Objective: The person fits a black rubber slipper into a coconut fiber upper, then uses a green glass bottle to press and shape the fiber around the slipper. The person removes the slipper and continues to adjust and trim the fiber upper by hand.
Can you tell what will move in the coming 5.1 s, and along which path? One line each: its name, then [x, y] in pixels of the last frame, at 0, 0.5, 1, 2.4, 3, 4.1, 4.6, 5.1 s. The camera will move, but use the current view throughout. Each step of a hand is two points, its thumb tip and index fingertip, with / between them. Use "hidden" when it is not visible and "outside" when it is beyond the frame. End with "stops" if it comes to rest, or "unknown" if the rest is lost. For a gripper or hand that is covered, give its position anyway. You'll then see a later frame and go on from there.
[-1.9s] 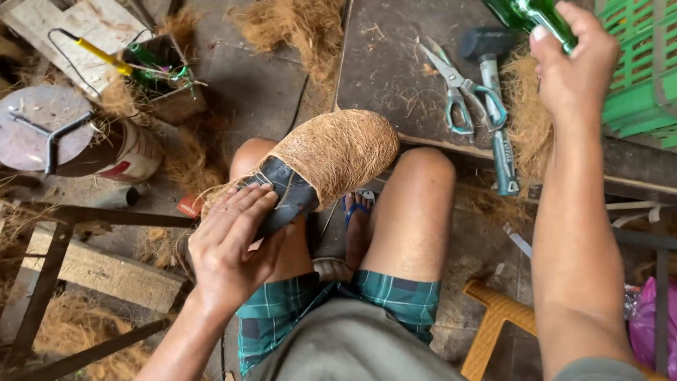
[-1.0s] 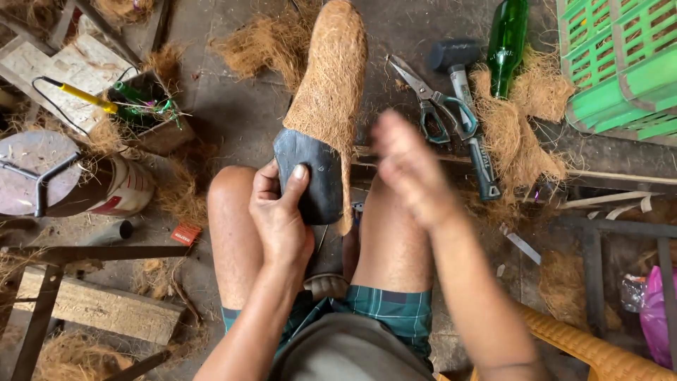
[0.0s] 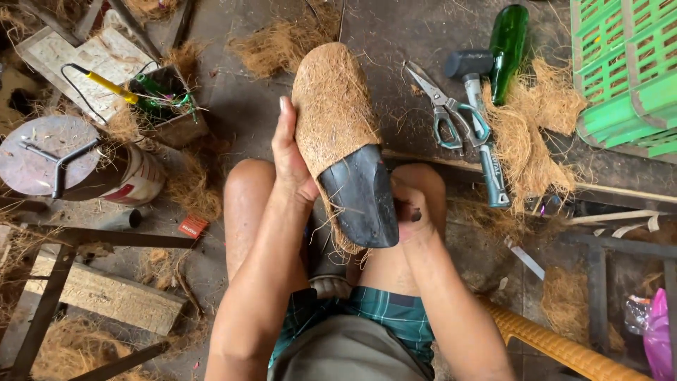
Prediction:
coconut fiber slipper: [336, 127] [303, 128] [299, 133] [245, 125] [342, 174] [306, 132] [371, 105] [349, 135]
black shoe last: [360, 193] [346, 180] [342, 183] [387, 71] stops
left hand: [286, 98]/[326, 89] [256, 111]/[283, 94] [264, 107]/[287, 93] [140, 100]/[176, 67] [250, 109]/[246, 48] [189, 81]/[235, 83] [254, 142]/[283, 139] [346, 134]/[346, 134]
right hand: [383, 192]/[369, 202] [342, 203]/[354, 160] [339, 220]/[346, 165] [416, 114]/[401, 102] [296, 170]/[282, 137] [324, 197]/[305, 161] [389, 131]/[397, 112] [377, 117]/[382, 114]

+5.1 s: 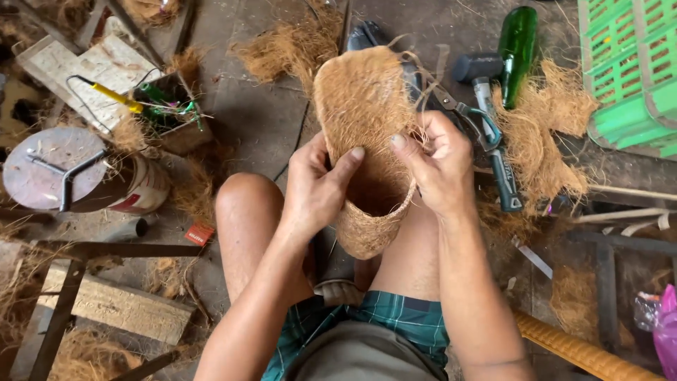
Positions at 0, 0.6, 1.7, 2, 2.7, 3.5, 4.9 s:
coconut fiber slipper: [366, 148] [360, 146] [373, 174] [373, 177] [375, 181] [373, 192] [371, 221]
left hand: [364, 148]/[363, 147] [357, 155]/[359, 157] [364, 152]/[361, 142] [368, 149]/[366, 140] [367, 151]/[370, 148] [369, 151]/[371, 151] [386, 174]/[380, 189]
right hand: [394, 130]/[399, 127] [388, 148]/[396, 120] [386, 142]/[382, 148] [380, 149]/[391, 165] [385, 136]/[391, 116] [386, 146]/[385, 140] [386, 149]/[388, 149]

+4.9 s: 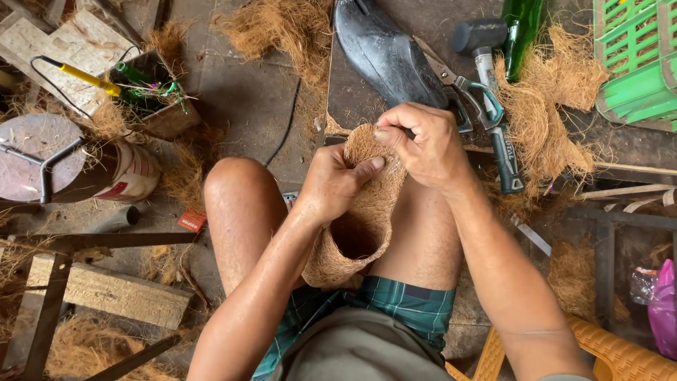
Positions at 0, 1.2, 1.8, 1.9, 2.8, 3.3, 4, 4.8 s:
coconut fiber slipper: [360, 210] [359, 208] [328, 187] [327, 180] [337, 81] [357, 85] [358, 129] [343, 175]
left hand: [376, 158]/[369, 175] [390, 176]/[391, 175] [382, 170]/[374, 163] [378, 164]/[372, 158] [355, 150]/[351, 140] [364, 157]/[362, 145] [335, 146]/[338, 137] [313, 145]/[320, 156]
right hand: [374, 132]/[377, 132] [410, 167]/[401, 152] [382, 170]/[385, 164] [384, 163]/[386, 164] [389, 152]/[394, 133] [384, 127]/[382, 128] [425, 116]/[397, 114] [409, 104]/[395, 112]

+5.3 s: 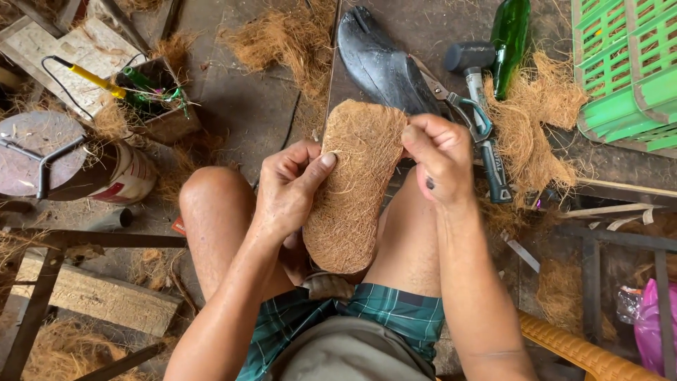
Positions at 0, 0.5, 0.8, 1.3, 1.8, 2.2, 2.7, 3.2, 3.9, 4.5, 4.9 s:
coconut fiber slipper: [354, 185] [348, 197] [345, 204] [347, 206] [350, 199] [346, 206] [326, 179] [328, 169] [349, 158] [329, 134] [291, 132]
left hand: [330, 154]/[331, 168] [344, 164]/[341, 176] [361, 168]/[357, 179] [362, 150]/[365, 165] [362, 154]/[366, 167] [355, 150]/[358, 166] [306, 128]/[316, 148] [294, 113]/[306, 131] [335, 142]/[329, 153] [221, 128]/[234, 110] [211, 144]/[209, 134]
right hand: [402, 133]/[401, 142] [395, 136]/[391, 135] [385, 150]/[378, 144] [381, 144]/[372, 154] [381, 165]/[363, 142] [378, 154]/[374, 152] [417, 177]/[420, 183] [417, 175]/[402, 178] [379, 148]/[378, 132] [432, 148]/[439, 155] [397, 141]/[392, 136]

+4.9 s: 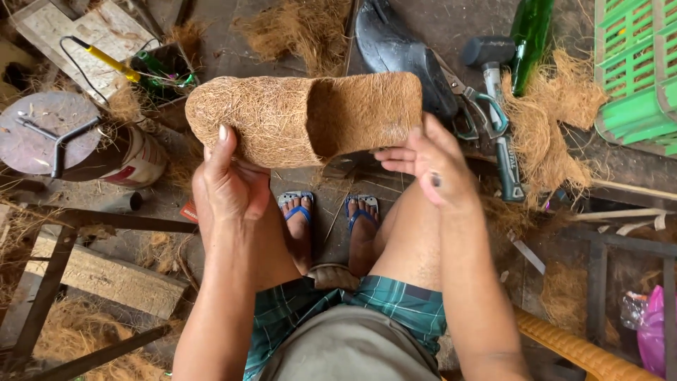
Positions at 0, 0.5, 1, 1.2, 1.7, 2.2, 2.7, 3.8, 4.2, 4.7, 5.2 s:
coconut fiber slipper: [305, 119] [286, 110] [309, 121] [308, 118] [319, 123] [319, 118] [339, 112] [347, 116] stops
left hand: [225, 127]/[222, 118] [220, 132]/[217, 121] [243, 135]/[235, 126] [237, 135]/[232, 125] [242, 130]/[236, 117] [260, 135]/[239, 121] [280, 142]/[254, 123] [332, 186]/[314, 125] [335, 188]/[319, 127] [344, 186]/[324, 133] [350, 181]/[331, 133]
right hand: [411, 131]/[406, 126] [366, 150]/[369, 139] [330, 156]/[336, 164] [328, 168]/[337, 143] [333, 167]/[345, 169] [350, 143]/[349, 152] [357, 139]/[361, 158] [357, 153]/[363, 155] [350, 156]/[360, 148] [341, 143]/[356, 151] [343, 136]/[358, 157]

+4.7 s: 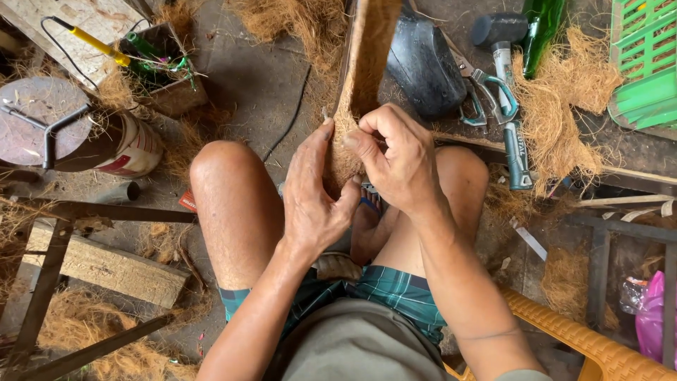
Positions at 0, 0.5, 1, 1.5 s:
coconut fiber slipper: [354, 101] [357, 103] [344, 103] [373, 106]
right hand: [346, 132]/[363, 140] [348, 125]/[365, 147] [350, 154]/[365, 161] [380, 130]/[377, 151]

